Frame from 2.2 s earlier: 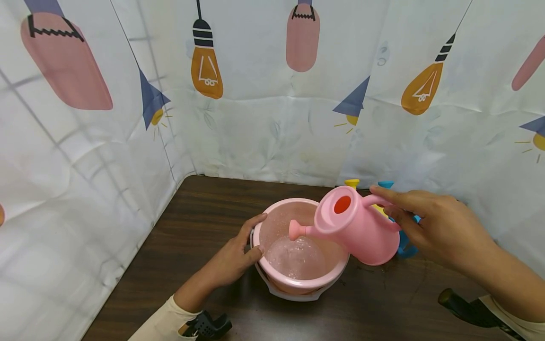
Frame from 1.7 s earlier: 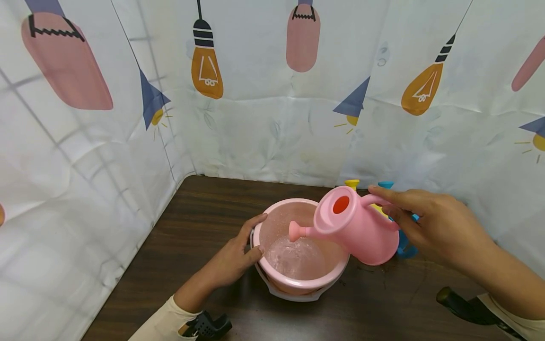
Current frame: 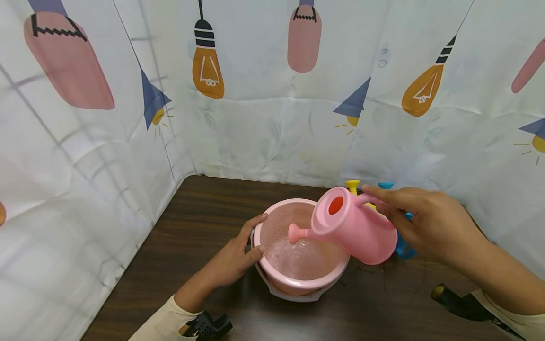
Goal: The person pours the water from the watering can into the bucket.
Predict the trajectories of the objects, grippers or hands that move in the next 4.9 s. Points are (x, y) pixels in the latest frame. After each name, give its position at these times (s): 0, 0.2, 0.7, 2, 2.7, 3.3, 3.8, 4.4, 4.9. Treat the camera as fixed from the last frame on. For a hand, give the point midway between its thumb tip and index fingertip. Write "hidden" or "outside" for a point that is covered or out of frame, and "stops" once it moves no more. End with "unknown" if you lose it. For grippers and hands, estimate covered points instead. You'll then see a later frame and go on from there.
pink watering can: (355, 227) (354, 228) (353, 227) (352, 227) (349, 227) (345, 227) (340, 228) stops
right hand: (367, 203) (366, 203) (363, 205) (359, 203) (353, 201) (344, 202) (333, 203) (328, 203) (328, 202)

